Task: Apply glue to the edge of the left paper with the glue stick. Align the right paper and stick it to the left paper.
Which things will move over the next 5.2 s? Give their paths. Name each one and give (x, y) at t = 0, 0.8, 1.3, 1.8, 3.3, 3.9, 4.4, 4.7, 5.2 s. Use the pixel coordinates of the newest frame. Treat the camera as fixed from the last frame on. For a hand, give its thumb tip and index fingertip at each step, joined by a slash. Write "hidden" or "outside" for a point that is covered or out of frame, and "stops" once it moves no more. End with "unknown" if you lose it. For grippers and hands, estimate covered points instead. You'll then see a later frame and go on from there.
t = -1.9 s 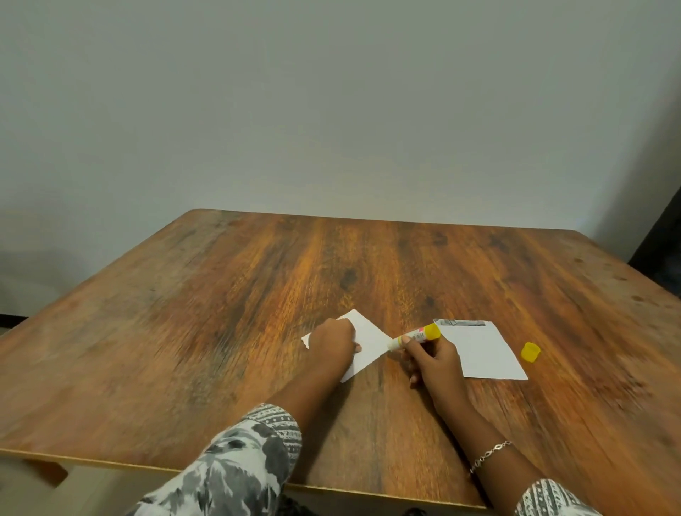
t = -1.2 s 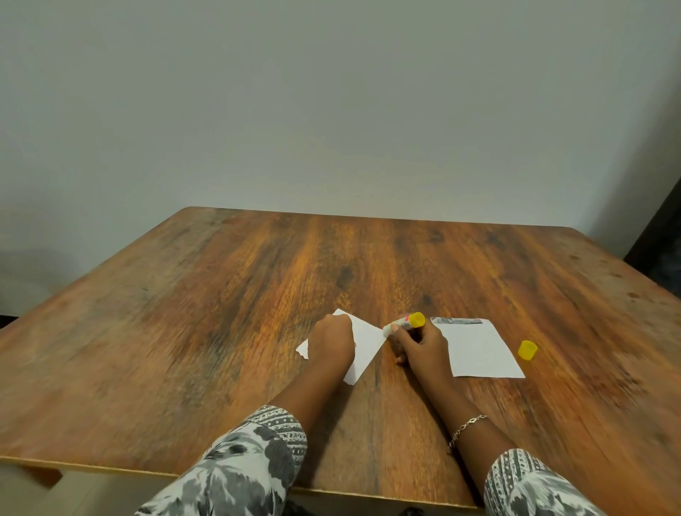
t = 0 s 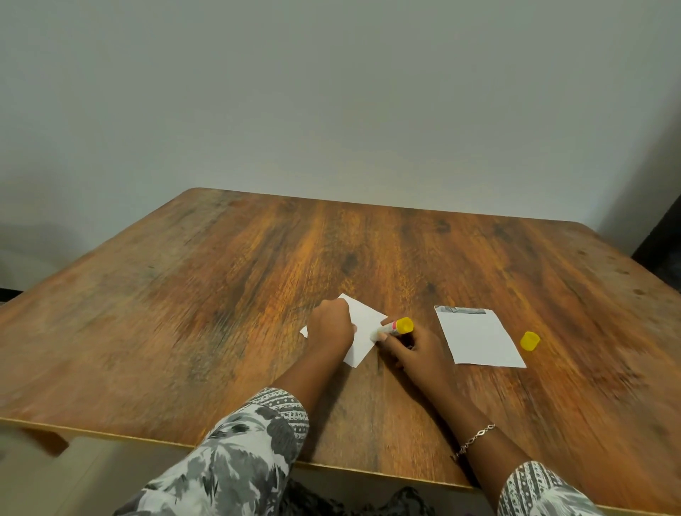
white and yellow glue stick: (393, 330) (375, 355) (436, 357) (556, 341) (561, 350) stops
plain white paper square: (359, 326) (360, 324) (364, 327) (364, 328) (364, 329) (356, 355) (351, 331) (350, 329) (360, 296)
white paper square with printed strip: (479, 337) (479, 337) (479, 337) (479, 337) (484, 328) (411, 319) (421, 352) stops
left hand: (353, 318)/(343, 312) (350, 321)/(341, 315) (354, 322)/(346, 312) (354, 324)/(348, 311) (354, 321)/(348, 309) (379, 290)/(378, 302) (336, 322)/(300, 309) (336, 329)/(312, 319) (344, 295)/(339, 282)
right hand: (379, 331)/(381, 327) (363, 361)/(361, 354) (434, 365)/(430, 337) (541, 344)/(563, 323) (470, 341)/(463, 320) (438, 306)/(437, 293) (456, 333)/(453, 326) (457, 337)/(455, 331) (458, 322)/(457, 314)

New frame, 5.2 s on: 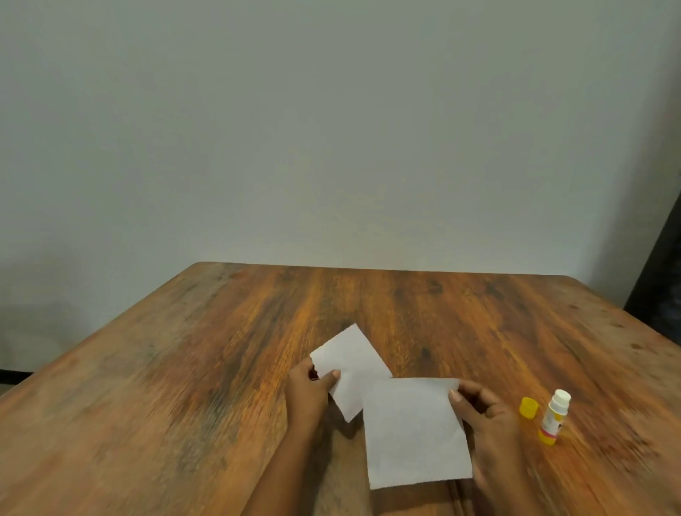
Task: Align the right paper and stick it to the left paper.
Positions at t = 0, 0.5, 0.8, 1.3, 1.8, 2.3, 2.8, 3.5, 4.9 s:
plain white paper square: (350, 368) (358, 335) (392, 323) hidden hidden hidden hidden hidden hidden
white paper square with printed strip: (416, 431) (392, 388) (396, 379) (389, 371) (393, 368) (394, 364) (394, 364) (398, 365) (392, 365)
left hand: (335, 368)/(330, 355) (356, 351)/(366, 349) (349, 344)/(358, 341) (349, 344)/(359, 333) (346, 340)/(360, 330) (351, 337)/(363, 331) (350, 337)/(362, 327) (355, 337)/(369, 331) (358, 320)/(362, 313)
right hand: (447, 392)/(444, 385) (427, 352)/(430, 335) (436, 344)/(441, 342) (426, 337)/(428, 327) (430, 336)/(433, 331) (434, 334)/(436, 330) (433, 333)/(437, 328) (441, 332)/(441, 332) (437, 329)/(434, 335)

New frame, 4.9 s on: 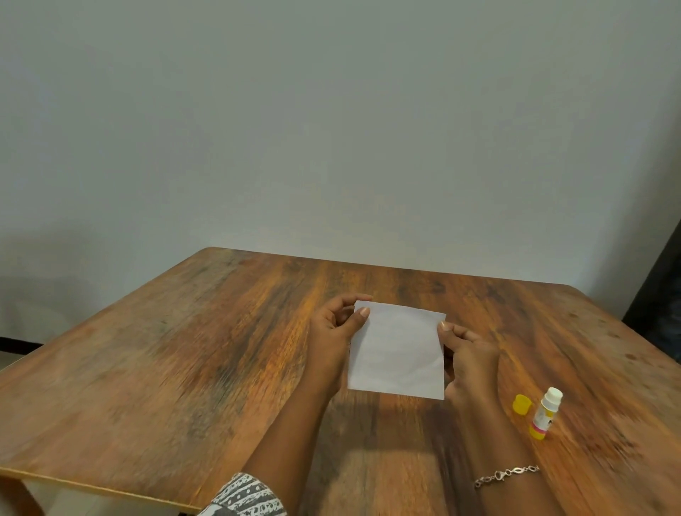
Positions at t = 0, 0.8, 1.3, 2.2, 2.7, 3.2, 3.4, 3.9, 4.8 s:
white paper square with printed strip: (397, 350) (384, 345) (375, 352) (371, 340) (370, 334) (371, 337) (379, 341) (381, 364) (376, 359)
left hand: (367, 307)/(371, 301) (348, 303)/(354, 304) (361, 298)/(367, 298) (339, 287)/(345, 290) (330, 286)/(333, 289) (331, 292)/(335, 294) (363, 282)/(366, 277) (392, 302)/(397, 305) (386, 298)/(387, 307)
right hand: (441, 322)/(438, 327) (434, 320)/(434, 311) (368, 297)/(366, 296) (388, 307)/(387, 310) (412, 305)/(410, 310) (411, 307)/(409, 311) (411, 308)/(407, 313) (394, 311)/(392, 314) (386, 309)/(383, 312)

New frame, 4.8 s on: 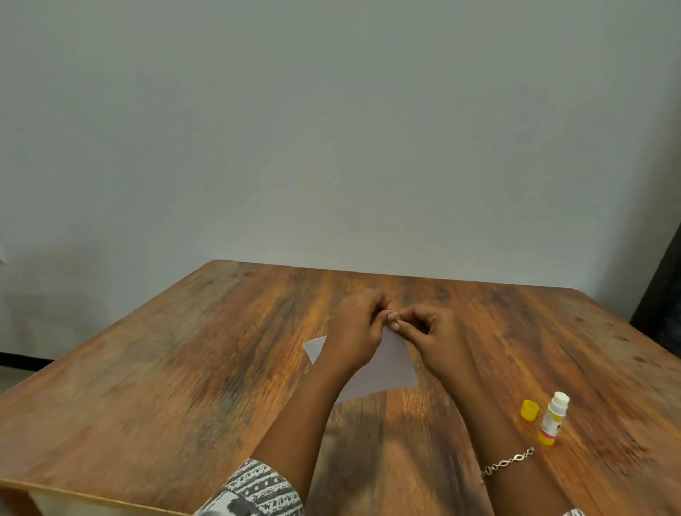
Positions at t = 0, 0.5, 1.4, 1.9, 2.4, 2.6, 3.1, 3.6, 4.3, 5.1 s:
white paper square with printed strip: (381, 366) (368, 343) (377, 350) (393, 360) (391, 368) (388, 373) (375, 351) (376, 343) (392, 368) (376, 359)
left hand: (388, 306)/(390, 314) (359, 288)/(366, 295) (342, 297)/(350, 302) (400, 305)/(399, 309) (400, 317)/(397, 322) (394, 316)/(392, 322) (369, 293)/(371, 300) (343, 292)/(350, 300) (401, 320)/(396, 322) (382, 309)/(379, 316)
right hand: (389, 317)/(386, 319) (403, 334)/(400, 337) (413, 327)/(411, 324) (408, 322)/(407, 319) (402, 325)/(399, 326) (396, 326)/(395, 326) (398, 344)/(398, 347) (416, 337)/(413, 336) (401, 331)/(400, 330) (394, 356)/(397, 358)

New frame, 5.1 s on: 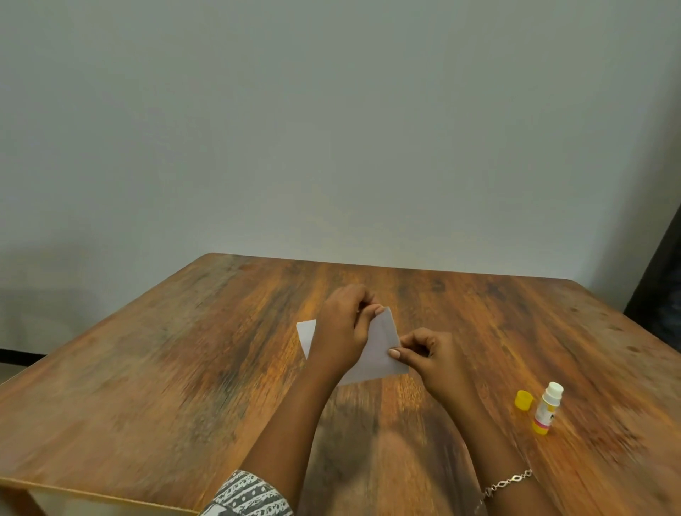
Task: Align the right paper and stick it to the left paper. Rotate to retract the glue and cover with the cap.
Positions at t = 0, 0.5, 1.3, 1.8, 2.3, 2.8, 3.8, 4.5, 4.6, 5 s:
white and yellow glue stick: (547, 409) (547, 409) (547, 409) (547, 409) (547, 409) (547, 409) (525, 394) (417, 377) stops
white paper square with printed strip: (370, 352) (362, 351) (370, 364) (366, 375) stops
left hand: (376, 302)/(374, 308) (352, 295)/(357, 306) (345, 348)/(331, 341) (347, 378)/(342, 352) (347, 378)/(343, 361) (411, 391)/(410, 378) (427, 398)/(422, 389) (423, 381)/(424, 375) (418, 381)/(423, 375) (420, 384)/(421, 370)
right hand: (388, 349)/(391, 351) (398, 347)/(399, 354) (394, 367)/(396, 355) (385, 378)/(390, 368) (382, 378)/(390, 375) (454, 428)/(457, 425) (529, 404)/(541, 412) (416, 400)/(410, 387) (415, 408)/(408, 388) (409, 408)/(402, 391)

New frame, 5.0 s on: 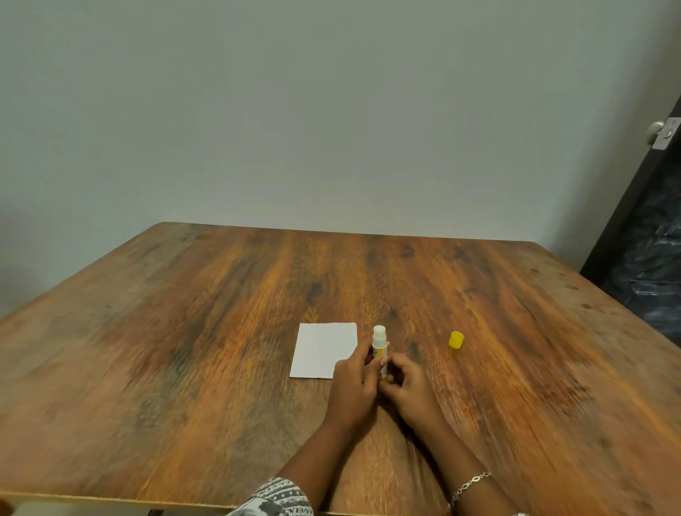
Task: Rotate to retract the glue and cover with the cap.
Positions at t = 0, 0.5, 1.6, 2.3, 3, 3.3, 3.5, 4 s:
left hand: (383, 352)/(384, 337) (388, 354)/(388, 347) (390, 356)/(385, 345) (382, 353)/(382, 346) (390, 355)/(388, 346) (393, 359)/(390, 348) (395, 359)/(390, 351) (393, 360)/(395, 357)
right hand: (372, 376)/(365, 360) (377, 383)/(367, 363) (380, 382)/(367, 360) (378, 382)/(366, 363) (381, 385)/(368, 370) stops

